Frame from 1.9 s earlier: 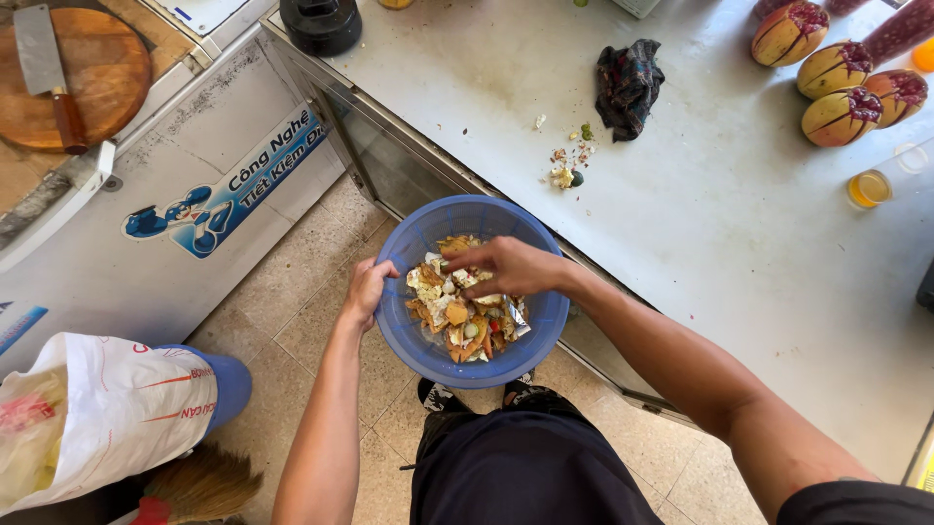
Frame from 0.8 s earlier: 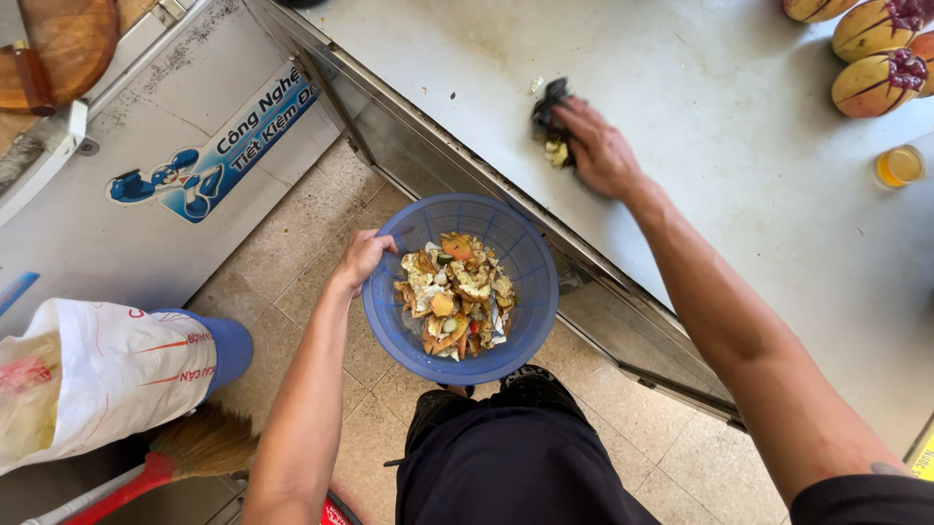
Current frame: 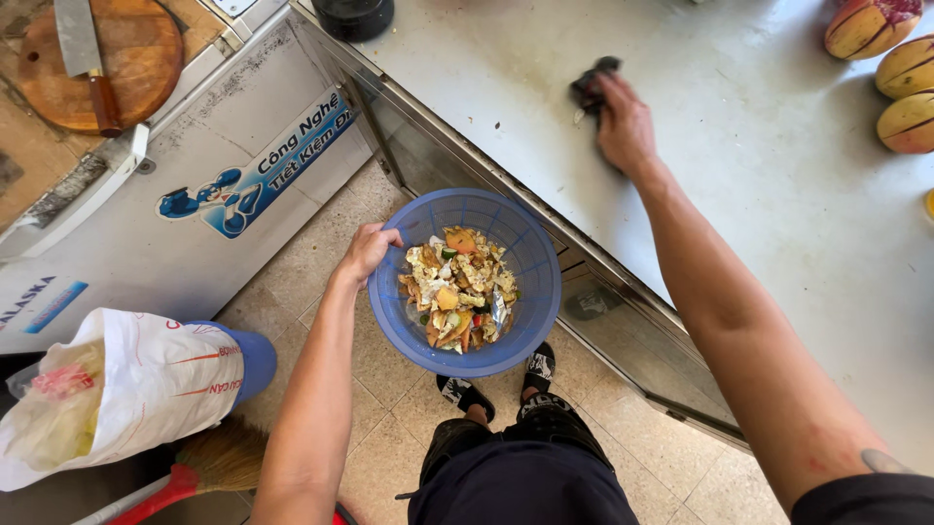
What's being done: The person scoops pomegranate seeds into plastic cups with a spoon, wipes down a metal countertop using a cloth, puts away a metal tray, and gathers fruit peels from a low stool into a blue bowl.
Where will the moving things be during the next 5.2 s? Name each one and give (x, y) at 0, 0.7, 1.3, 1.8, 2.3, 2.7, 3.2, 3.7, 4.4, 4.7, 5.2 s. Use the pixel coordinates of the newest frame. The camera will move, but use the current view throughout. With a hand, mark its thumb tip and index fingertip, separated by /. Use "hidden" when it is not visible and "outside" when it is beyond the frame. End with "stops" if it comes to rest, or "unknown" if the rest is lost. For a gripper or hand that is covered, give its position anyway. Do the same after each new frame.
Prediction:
blue plastic colander bowl: (464, 283) (435, 225) (408, 180) (398, 194) (401, 204) (422, 217) (488, 266) (606, 243) (518, 269) (512, 269) (511, 281)
dark cleaning cloth: (594, 88) (646, 101) outside outside (411, 71) (550, 68) (659, 223) outside (730, 164) (859, 229) (813, 223)
small green lime piece: outside outside outside outside hidden hidden hidden (639, 207) (546, 214) (543, 222) (539, 248)
left hand: (399, 243)/(396, 246) (361, 190)/(363, 193) (326, 152)/(332, 154) (320, 169)/(326, 171) (334, 173)/(348, 165) (355, 180)/(358, 187) (443, 203)/(446, 209) (540, 188)/(556, 171) (445, 248)/(448, 246) (443, 239)/(448, 237) (455, 240)/(455, 241)
right hand: (609, 108)/(599, 73) (673, 93)/(681, 57) outside outside (435, 103)/(409, 77) (561, 94)/(558, 55) (684, 239)/(708, 201) outside (697, 174)/(697, 136) (869, 240)/(903, 211) (788, 228)/(808, 199)

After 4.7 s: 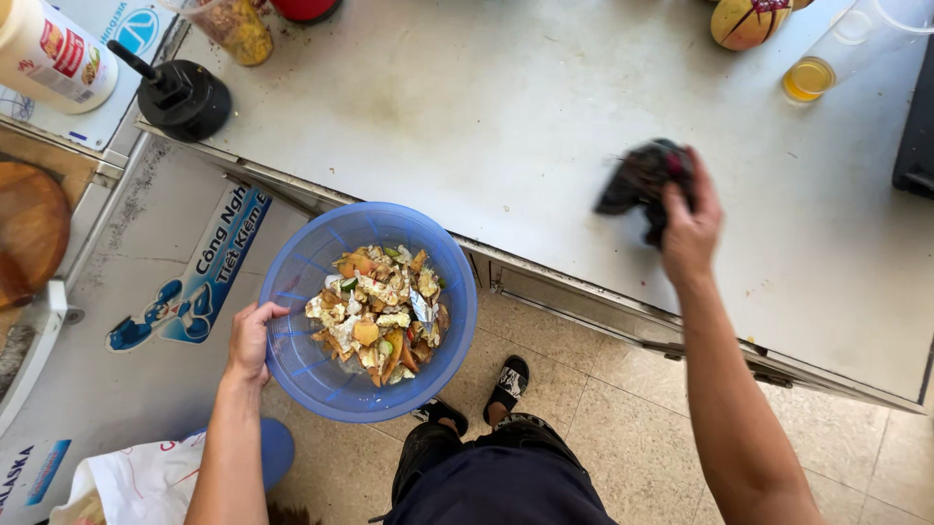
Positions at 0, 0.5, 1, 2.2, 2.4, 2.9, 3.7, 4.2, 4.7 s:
blue plastic colander bowl: (369, 312) (380, 322) (319, 316) (126, 323) (70, 375) outside outside outside outside
dark cleaning cloth: (645, 184) (618, 185) (490, 207) (241, 277) stops
white trash sack with red print: (131, 489) (131, 489) (131, 489) (131, 489) (131, 489) (131, 489) outside outside outside
small green lime piece: (394, 254) (400, 278) (330, 268) (55, 299) (4, 361) outside hidden hidden hidden
left hand: (280, 309)/(288, 305) (307, 301)/(311, 301) (240, 300)/(246, 303) (80, 404)/(90, 398) (58, 454)/(70, 445) outside outside outside outside
right hand: (668, 188)/(689, 150) (608, 193)/(617, 159) (524, 206)/(532, 169) (158, 272)/(135, 234) (127, 372)/(143, 345) (70, 473)/(80, 463) outside outside outside

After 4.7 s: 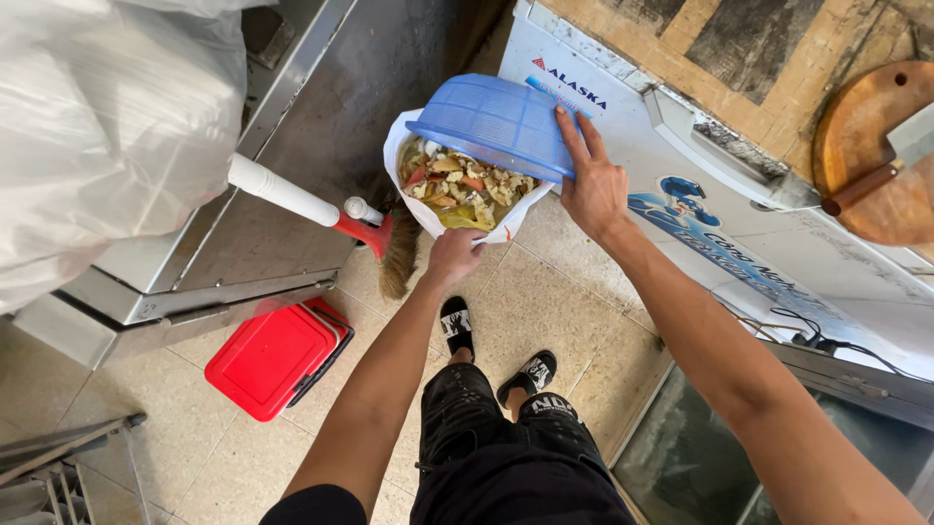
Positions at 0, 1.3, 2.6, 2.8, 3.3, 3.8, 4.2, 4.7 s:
blue plastic colander bowl: (493, 128) outside outside outside outside outside outside outside
white trash sack with red print: (464, 187) (585, 266) hidden hidden hidden hidden hidden hidden
left hand: (484, 248)/(485, 238) (802, 219)/(784, 234) outside outside outside outside outside outside
right hand: (574, 179)/(562, 110) outside outside outside outside outside outside outside

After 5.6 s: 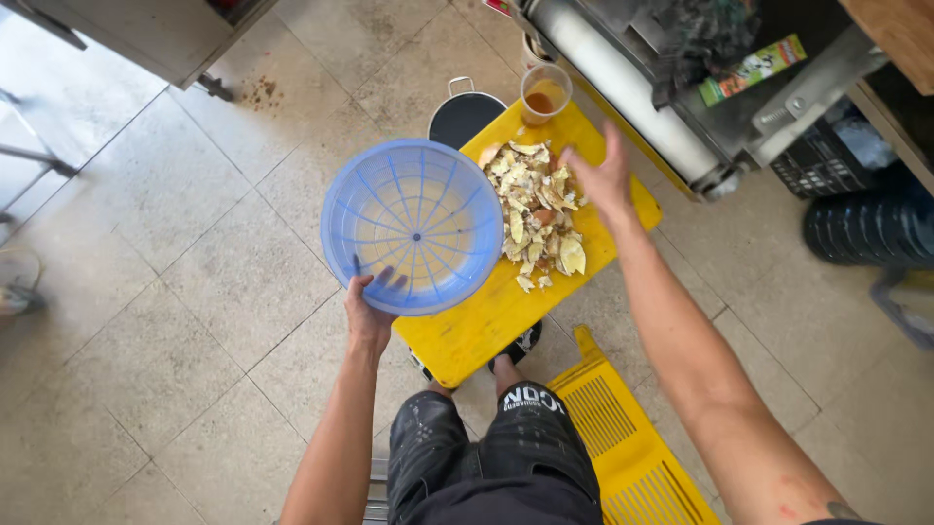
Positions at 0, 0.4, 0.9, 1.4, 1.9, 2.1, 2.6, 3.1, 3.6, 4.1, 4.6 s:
blue plastic colander bowl: (412, 227) (436, 260) (442, 239) (465, 235) (436, 264) (441, 270) (444, 268) (464, 251) (450, 263) (446, 260) (476, 253)
handful of pale fruit peels: (534, 204) (534, 204) (546, 190) (500, 212) (442, 258) (445, 264) (444, 262) (465, 252) (451, 255) (448, 254) (470, 259)
left hand: (368, 280)/(371, 263) (389, 299)/(405, 293) (401, 276)/(410, 270) (420, 268)/(429, 263) (394, 304)/(411, 297) (398, 307)/(413, 301) (401, 302)/(415, 298) (417, 288)/(431, 282) (406, 301)/(420, 295) (404, 296)/(418, 289) (427, 293)/(438, 284)
right hand: (566, 156)/(609, 123) (521, 215)/(557, 167) (559, 202)/(578, 175) (493, 220)/(509, 192) (544, 254)/(597, 223) (528, 257)/(577, 215) (568, 235)/(598, 210) (515, 230)/(533, 202) (543, 233)/(528, 169) (554, 224)/(543, 185) (482, 287)/(471, 224)

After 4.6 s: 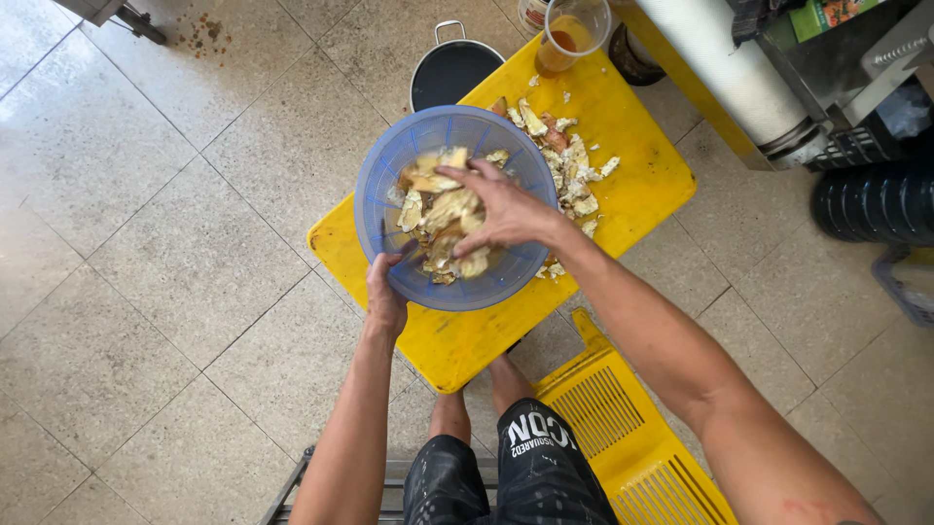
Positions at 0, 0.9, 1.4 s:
blue plastic colander bowl: (455, 207) (407, 230) (426, 230)
handful of pale fruit peels: (442, 226) (409, 238) (424, 239)
left hand: (394, 258)/(409, 245) (358, 283)/(370, 271) (371, 277)/(389, 266)
right hand: (460, 258)/(447, 173) (530, 212)/(551, 169) (559, 179)/(567, 149)

